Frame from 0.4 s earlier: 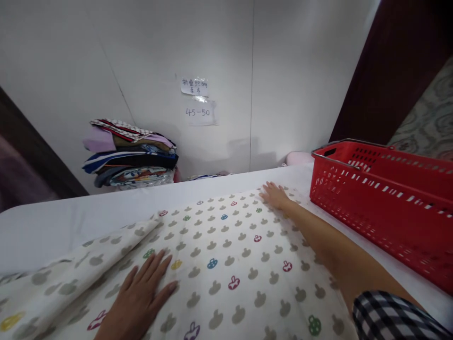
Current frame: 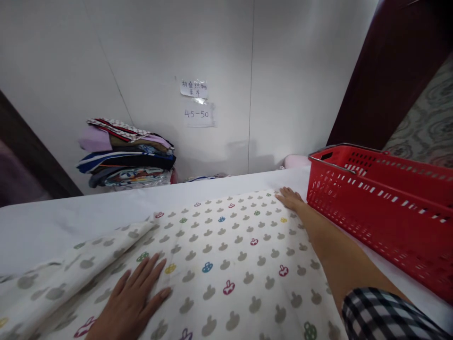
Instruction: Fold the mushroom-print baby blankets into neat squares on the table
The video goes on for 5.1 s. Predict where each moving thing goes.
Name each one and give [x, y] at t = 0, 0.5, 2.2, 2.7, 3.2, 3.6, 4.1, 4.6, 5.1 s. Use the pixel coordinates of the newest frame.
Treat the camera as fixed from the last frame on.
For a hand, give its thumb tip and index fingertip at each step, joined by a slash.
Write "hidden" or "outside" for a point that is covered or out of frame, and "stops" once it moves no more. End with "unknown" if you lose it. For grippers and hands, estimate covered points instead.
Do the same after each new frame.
cream mushroom-print baby blanket: [195, 263] [195, 263] [167, 324] [196, 335] [238, 302] [236, 307] [218, 313] [222, 305] [221, 312]
left hand: [164, 290]/[165, 261] [167, 288]/[166, 259] outside outside/[130, 330] outside outside outside outside outside
right hand: [276, 195]/[278, 190] [277, 229]/[276, 213] outside outside/[199, 318] [208, 316]/[220, 278] [224, 281]/[239, 250] [212, 203]/[213, 206] [244, 278]/[246, 254] outside

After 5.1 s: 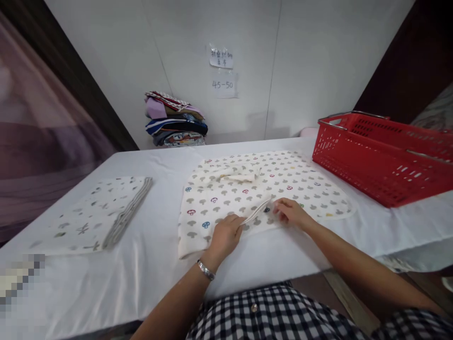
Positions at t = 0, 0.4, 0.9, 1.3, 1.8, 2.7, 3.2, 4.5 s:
cream mushroom-print baby blanket: [255, 189] [258, 187] [255, 190] [257, 188] [273, 186] stops
left hand: [241, 225]/[247, 221] [250, 226]/[251, 218] [267, 218]/[267, 213] [256, 224]/[264, 211] [228, 232]/[237, 225] [234, 226]/[242, 223] [239, 230]/[245, 226] [256, 228]/[261, 223]
right hand: [274, 204]/[272, 205] [267, 204]/[264, 210] [268, 206]/[269, 210] [264, 203]/[266, 205] unknown

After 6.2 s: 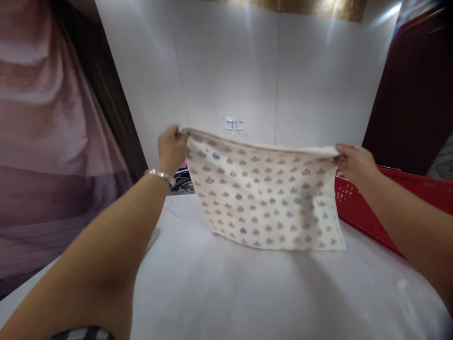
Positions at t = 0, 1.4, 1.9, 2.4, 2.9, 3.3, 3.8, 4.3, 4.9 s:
cream mushroom-print baby blanket: [262, 196] [237, 259] [239, 249] stops
left hand: [179, 135]/[182, 139] [176, 286]/[182, 280] [230, 221]/[228, 218] [229, 221]/[227, 217] [230, 217]/[228, 214] [230, 218]/[229, 215] [231, 218]/[229, 214] [231, 217]/[230, 214] [258, 212]/[256, 214]
right hand: [334, 151]/[336, 151] [315, 269]/[315, 274] [281, 208]/[278, 203] [276, 206]/[276, 205] [278, 204]/[280, 203] [282, 203]/[280, 201] [280, 204]/[282, 199] [289, 215]/[287, 209] [294, 224]/[291, 215]

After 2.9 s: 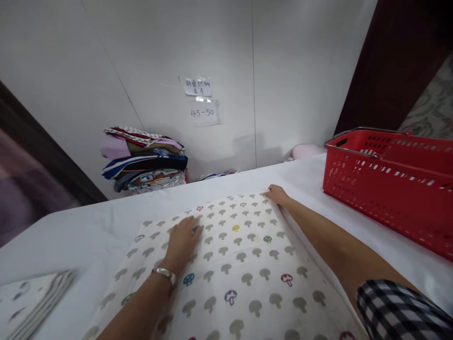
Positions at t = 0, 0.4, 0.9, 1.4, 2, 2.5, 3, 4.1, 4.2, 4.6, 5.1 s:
cream mushroom-print baby blanket: [217, 266] [218, 267] [217, 265] [218, 268] [216, 279] [217, 282] [215, 282] [214, 278] stops
left hand: [199, 227]/[198, 220] [200, 227]/[199, 221] [201, 227]/[199, 220] [201, 226]/[200, 219] [239, 215]/[237, 215] [282, 219]/[274, 218] [276, 219]/[278, 225] [278, 212]/[271, 208] [274, 210]/[269, 208] [269, 202]/[267, 190] [269, 194]/[271, 192]
right hand: [264, 193]/[266, 192] [269, 193]/[267, 189] [267, 195]/[268, 186] [280, 209]/[276, 200] [288, 224]/[283, 207] [288, 225]/[284, 205] [285, 223]/[279, 209] [285, 223]/[283, 203] stops

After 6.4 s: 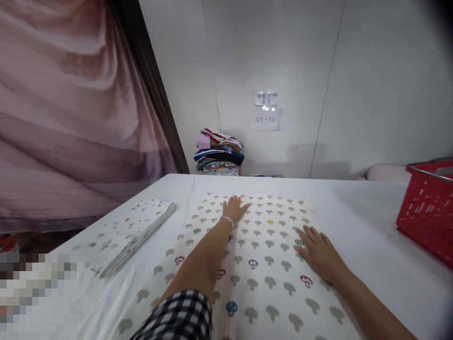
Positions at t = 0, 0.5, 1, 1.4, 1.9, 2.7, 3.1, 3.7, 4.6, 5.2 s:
cream mushroom-print baby blanket: [246, 260] [246, 260] [246, 260] [246, 260] [244, 252] [241, 245] [239, 241] [239, 241] [239, 241] [236, 237]
left hand: [249, 204]/[243, 197] [219, 208]/[213, 203] [218, 205]/[213, 199] [223, 199]/[218, 194] [268, 198]/[270, 199] [268, 194]/[270, 194] [307, 210]/[308, 207] [266, 237]/[268, 226] outside/[216, 318] outside
right hand: [298, 247]/[297, 231] [299, 249]/[299, 232] [297, 246]/[298, 231] [295, 244]/[297, 229] [295, 244]/[297, 228] [295, 245]/[295, 231] [294, 246]/[295, 231] [293, 246]/[296, 231] outside outside

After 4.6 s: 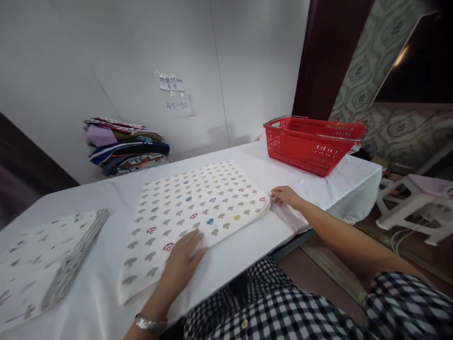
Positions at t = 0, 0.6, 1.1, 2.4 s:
left hand: [203, 248]/[202, 237] [249, 230]/[249, 220] [262, 207]/[263, 203] [264, 202]/[262, 207]
right hand: [271, 194]/[269, 195] [266, 194]/[267, 203] [267, 197]/[266, 203] [267, 202]/[267, 204]

